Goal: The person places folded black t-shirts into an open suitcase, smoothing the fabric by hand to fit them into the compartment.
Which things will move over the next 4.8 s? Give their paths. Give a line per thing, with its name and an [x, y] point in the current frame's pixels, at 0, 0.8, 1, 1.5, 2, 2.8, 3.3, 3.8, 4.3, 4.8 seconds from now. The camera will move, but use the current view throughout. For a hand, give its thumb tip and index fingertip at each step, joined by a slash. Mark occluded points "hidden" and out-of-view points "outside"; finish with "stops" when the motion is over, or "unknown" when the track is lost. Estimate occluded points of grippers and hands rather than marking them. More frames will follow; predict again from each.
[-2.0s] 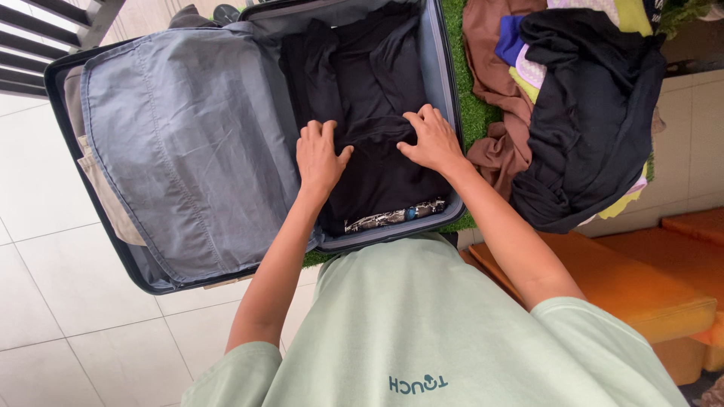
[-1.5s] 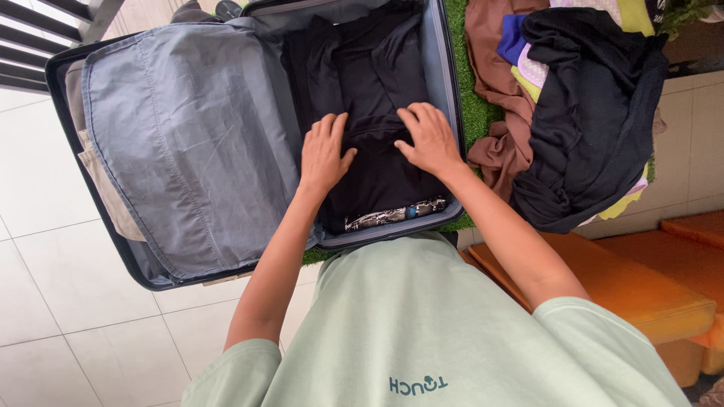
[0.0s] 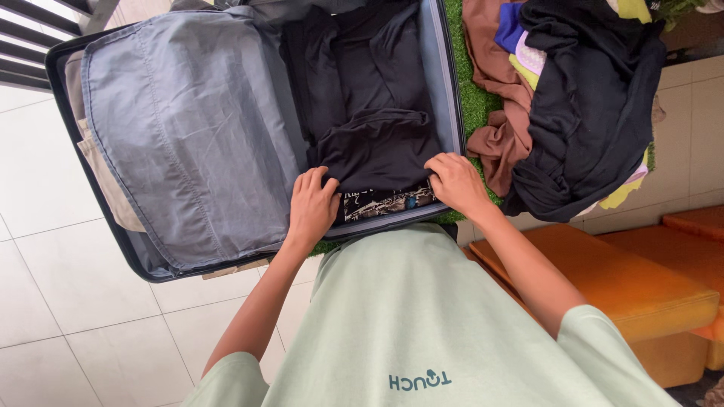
black t-shirt with tan Cappucino print: [371, 99] [370, 143] [371, 128] [373, 104] [369, 95] [377, 110] [375, 107] [373, 114] stops
left hand: [336, 195]/[333, 185] [340, 249]/[335, 240] [336, 213]/[328, 205] [315, 74]/[309, 74] [327, 114]/[299, 98] [325, 170]/[316, 168] [323, 108]/[300, 91] [311, 74]/[301, 76] [320, 88]/[299, 83] [329, 139]/[310, 129]
right hand: [434, 176]/[429, 169] [447, 226]/[443, 218] [447, 187]/[444, 177] [429, 55]/[429, 47] [432, 77]/[443, 54] [446, 133]/[447, 129] [438, 76]/[443, 61] [421, 57]/[425, 55] [418, 66]/[421, 47] [398, 98]/[405, 70]

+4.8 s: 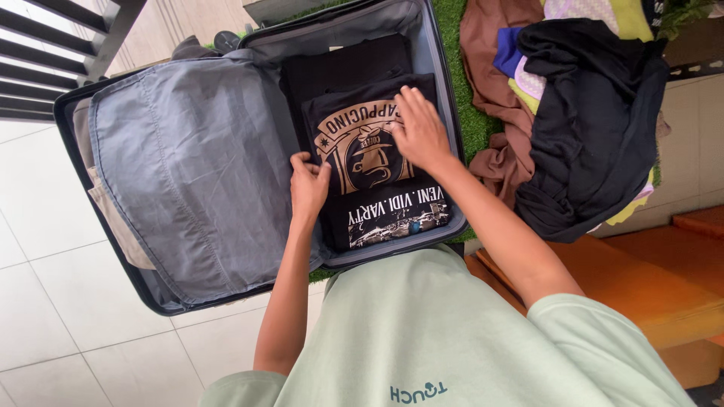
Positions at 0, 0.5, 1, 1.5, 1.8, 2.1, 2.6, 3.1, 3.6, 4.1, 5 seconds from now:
black t-shirt with tan Cappucino print: [369, 138] [372, 134] [373, 138] [370, 137] [369, 170] [373, 192] [372, 201] [375, 202] [372, 200] [375, 196] [375, 190]
left hand: [326, 164]/[307, 154] [325, 195]/[310, 163] [342, 185]/[345, 159] [323, 161]/[320, 140] [341, 220]/[337, 206] [343, 234]/[344, 226] [343, 247]/[347, 234] [335, 172]/[329, 162] [332, 166]/[323, 145] [356, 182]/[352, 160] [357, 206]/[335, 181]
right hand: [393, 122]/[399, 93] [415, 173]/[416, 134] [419, 175]/[414, 137] [440, 137]/[424, 114] [434, 187]/[416, 170] [432, 213]/[416, 198] [426, 226]/[413, 212] [411, 154]/[412, 144] [404, 149]/[405, 134] [393, 172]/[391, 147] [407, 194]/[419, 160]

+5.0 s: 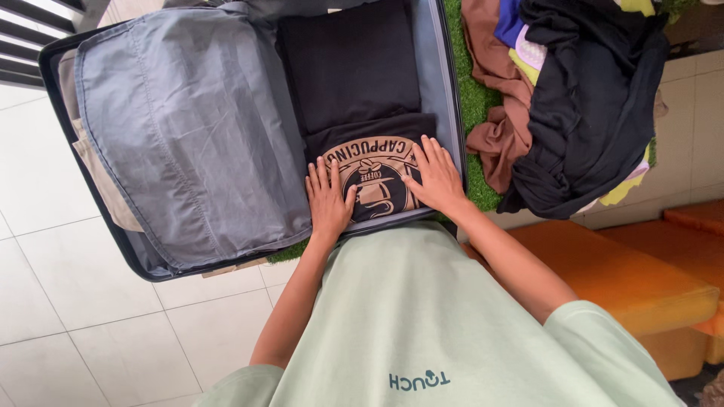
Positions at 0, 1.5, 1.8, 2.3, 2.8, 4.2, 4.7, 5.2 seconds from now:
black t-shirt with tan Cappucino print: [372, 170] [370, 173] [370, 173] [367, 175] [353, 172] stops
black t-shirt with white leaf logo: [593, 102] [593, 102] [593, 102] [593, 102] [593, 102] [600, 108] [551, 154] [489, 174]
left hand: [354, 188]/[333, 162] [359, 193]/[334, 163] [362, 201]/[337, 174] [357, 200]/[335, 175] [437, 176]/[430, 147] [547, 131]/[548, 110] [513, 188]/[495, 158] [402, 175]/[415, 169]
right hand: [405, 177]/[417, 142] [391, 176]/[400, 140] [391, 193]/[404, 153] [409, 187]/[421, 160] [492, 156]/[499, 137] [579, 155]/[561, 159] [562, 156]/[551, 142] [435, 214]/[428, 203]

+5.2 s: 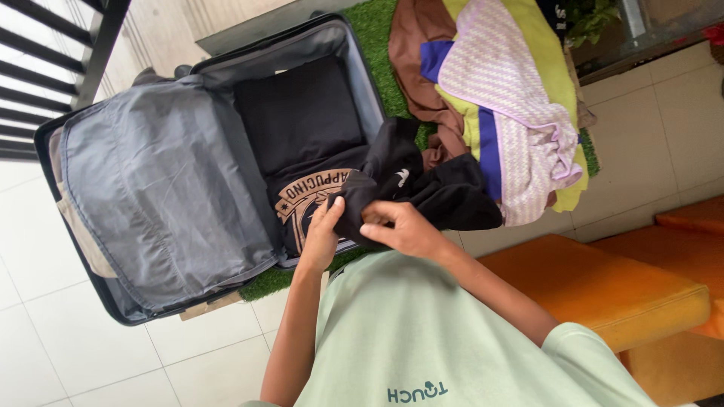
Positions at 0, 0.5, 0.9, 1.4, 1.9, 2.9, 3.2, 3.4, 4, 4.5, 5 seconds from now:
black t-shirt with white leaf logo: [409, 190] [378, 208] [336, 217] [319, 216] [349, 214] [329, 147] [341, 146] [341, 146] [335, 154] [335, 158] [332, 160]
left hand: [339, 200]/[353, 193] [336, 254]/[350, 257] [260, 210]/[269, 212] [207, 198]/[222, 192] [277, 256]/[266, 213] [235, 113]/[226, 113] [295, 188]/[293, 183] [315, 209]/[317, 205] [342, 220]/[342, 214] [338, 227]/[337, 219] [328, 225]/[323, 214]
right hand: [367, 230]/[362, 222] [337, 224]/[316, 192] [396, 187]/[386, 170] [387, 178]/[396, 171] [415, 178]/[409, 162] [334, 77]/[335, 46] [391, 168]/[394, 148] [416, 190]/[425, 170] [408, 203]/[418, 180] stops

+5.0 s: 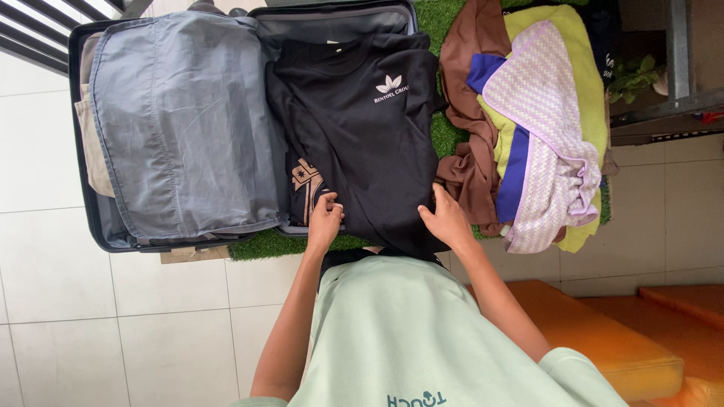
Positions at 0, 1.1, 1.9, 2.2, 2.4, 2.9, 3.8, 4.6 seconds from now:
black t-shirt with white leaf logo: [364, 141] [375, 134] [367, 141] [362, 145] [354, 146] [359, 155] [362, 142] [364, 124]
left hand: [338, 206]/[335, 194] [357, 206]/[364, 199] [322, 193]/[335, 187] [268, 187]/[272, 190] [233, 203]/[240, 203] [266, 235]/[269, 232] [291, 99]/[282, 80] [303, 97]/[297, 83]
right hand: [421, 207]/[437, 183] [365, 223]/[375, 219] [439, 176]/[449, 165] [438, 183]/[437, 184] [443, 200]/[442, 201] [434, 222]/[435, 218] [407, 70]/[420, 45] [422, 26]/[425, 25]

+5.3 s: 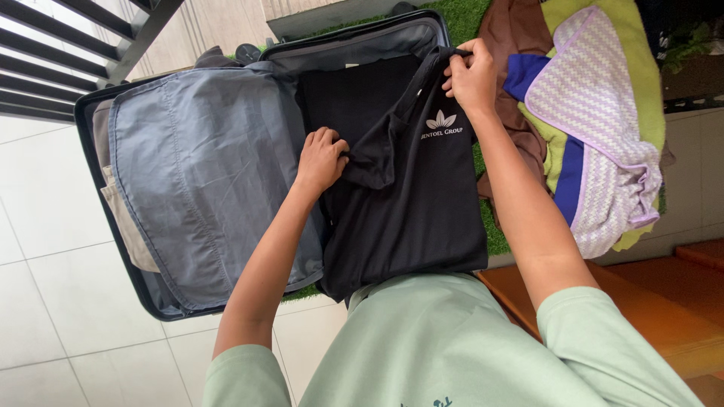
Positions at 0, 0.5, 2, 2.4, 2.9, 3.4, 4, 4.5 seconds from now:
left hand: [345, 156]/[346, 140] [278, 142]/[265, 127] [344, 154]/[326, 127] [343, 172]/[328, 146] [352, 198]/[331, 175] [360, 247]/[340, 225] [373, 275]/[368, 243] [404, 277]/[400, 247]
right hand: [454, 55]/[455, 55] [446, 54]/[448, 53] [371, 178]/[370, 145] [382, 173]/[392, 140] [419, 189]/[428, 157] [423, 254]/[425, 226] [431, 265]/[415, 237] [421, 280]/[410, 252]

